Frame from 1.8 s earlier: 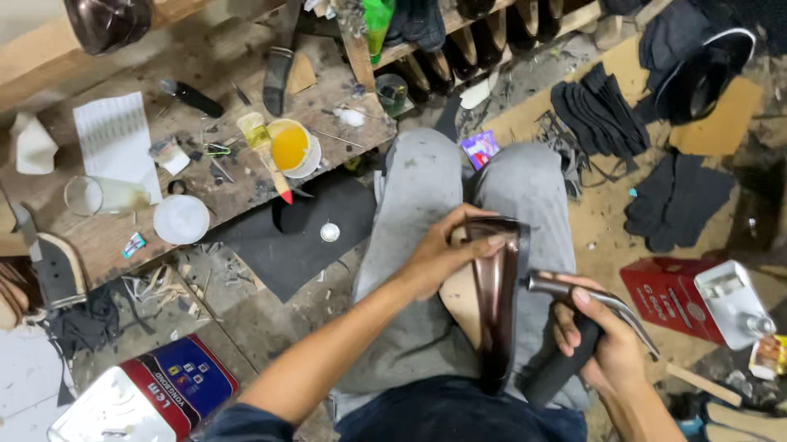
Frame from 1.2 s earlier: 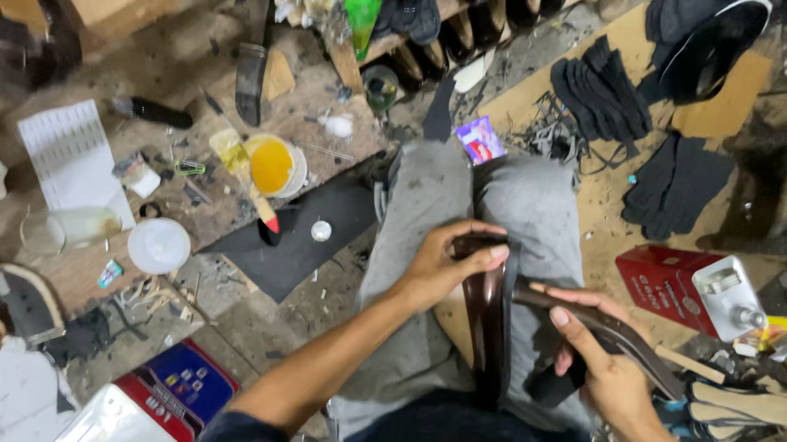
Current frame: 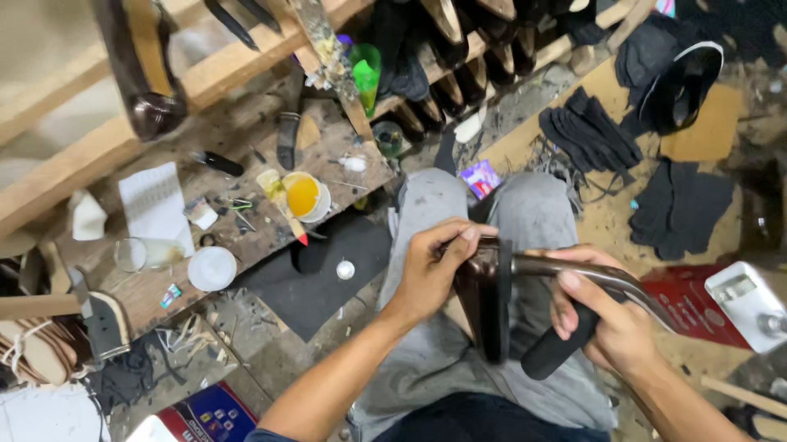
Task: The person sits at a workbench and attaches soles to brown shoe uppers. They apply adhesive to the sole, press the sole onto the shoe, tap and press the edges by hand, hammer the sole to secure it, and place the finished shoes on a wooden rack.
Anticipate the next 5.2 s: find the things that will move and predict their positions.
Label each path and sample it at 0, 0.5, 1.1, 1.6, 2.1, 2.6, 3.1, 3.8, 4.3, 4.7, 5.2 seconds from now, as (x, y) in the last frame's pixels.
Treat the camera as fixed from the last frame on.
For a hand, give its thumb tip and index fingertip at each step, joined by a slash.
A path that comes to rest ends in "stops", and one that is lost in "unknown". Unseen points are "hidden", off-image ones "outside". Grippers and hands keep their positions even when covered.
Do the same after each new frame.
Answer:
brown shoe with black sole: (486, 298) (486, 257) (482, 271) (457, 289) (489, 288) (495, 286) (490, 286) (500, 289) (500, 288) (488, 282) (468, 194)
cobbler's hammer with black handle: (595, 290) (590, 320) (599, 333) (574, 335) (605, 382) (607, 345) (581, 329) (579, 261) (571, 213) (583, 216) (783, 267)
left hand: (473, 237)/(489, 238) (491, 249)/(496, 248) (496, 285)/(493, 281) (432, 287)/(432, 263) (491, 315)/(482, 295) (498, 320)/(487, 303) (498, 321)/(482, 298) (503, 320)/(486, 298) (501, 316)/(487, 297) (483, 308)/(466, 277) (395, 178)/(406, 182)
right hand: (568, 276)/(550, 257) (580, 313)/(562, 283) (577, 326)/(560, 298) (557, 333)/(534, 314) (566, 369)/(556, 354) (545, 330)/(543, 321) (538, 310)/(538, 298) (531, 251)/(531, 238) (508, 215)/(510, 205) (571, 212)/(560, 212) (756, 244)/(756, 223)

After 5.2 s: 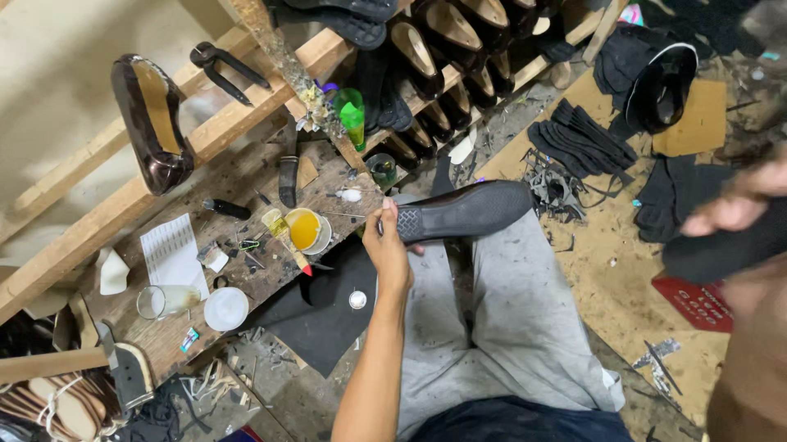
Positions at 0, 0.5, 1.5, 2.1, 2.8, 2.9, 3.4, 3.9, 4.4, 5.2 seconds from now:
brown shoe with black sole: (457, 211) (471, 212) (462, 209) (464, 209) (465, 207) (470, 206) (466, 205) (468, 204) (455, 221) (509, 259)
cobbler's hammer with black handle: (750, 239) (645, 264) (574, 219) (575, 220) (640, 211) (578, 226) (536, 227) (522, 258) (525, 347) hidden
left hand: (387, 204)/(399, 207) (395, 198)/(405, 205) (389, 192)/(400, 203) (394, 189)/(405, 202) (386, 190)/(412, 196) (386, 192)/(408, 197) (382, 194)/(400, 199) (372, 199)/(398, 197) (352, 221)/(384, 216) (493, 295)/(478, 258)
right hand: (721, 221)/(717, 201) (546, 271)/(545, 256) (541, 243)/(542, 231) (562, 252)/(564, 254) (586, 233)/(569, 255) (554, 244)/(548, 260) (486, 255)/(488, 257) (454, 255)/(451, 232) (574, 323)/(578, 314) (516, 301)/(530, 258)

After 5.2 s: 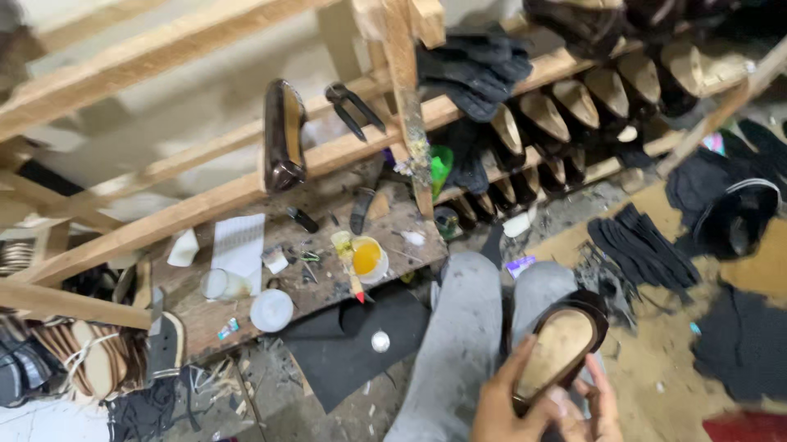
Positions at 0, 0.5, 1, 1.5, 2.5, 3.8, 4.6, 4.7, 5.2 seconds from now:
brown shoe with black sole: (559, 350) outside outside outside hidden hidden hidden hidden hidden
cobbler's hammer with black handle: hidden hidden hidden hidden outside outside outside (544, 344) (562, 349)
brown shoe upper without sole: hidden outside outside outside (533, 339) (543, 315) (550, 320) stops
left hand: (545, 383)/(535, 340) (257, 33)/outside outside outside (494, 324)/(481, 269) (524, 301)/(489, 269) (525, 307)/(490, 273) (523, 305)/(489, 270) (521, 307)/(484, 270)
right hand: (560, 397)/(583, 355) (511, 323)/(523, 291) (503, 310)/(505, 284) (512, 325)/(514, 305) (582, 392)/(589, 346) outside/(639, 428) (590, 384)/(587, 376) (551, 374)/(553, 362) (536, 359)/(540, 353)

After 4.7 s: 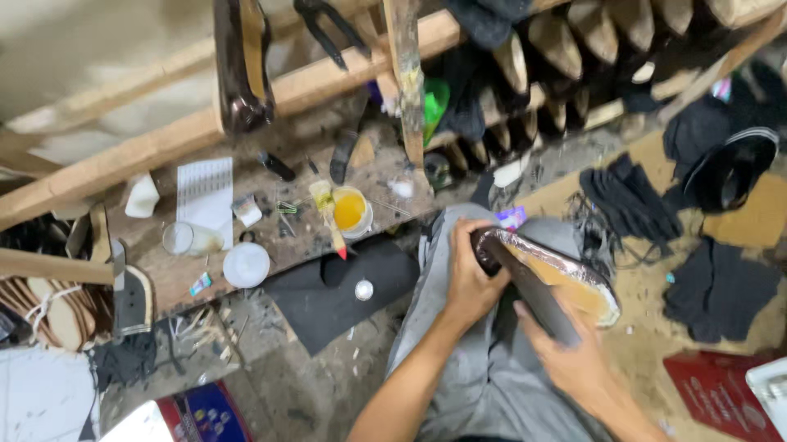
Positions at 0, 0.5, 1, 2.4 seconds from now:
cobbler's hammer with black handle: (536, 298) (557, 305) (525, 296) outside
brown shoe upper without sole: (547, 275) (545, 270) (539, 271) (501, 297)
left hand: (519, 260)/(484, 222) (517, 262)/(480, 222) (509, 258)/(477, 220) (493, 331)/(471, 256)
right hand: (541, 328)/(545, 317) (529, 315)/(534, 309) (509, 305)/(521, 299) (493, 346)/(501, 286)

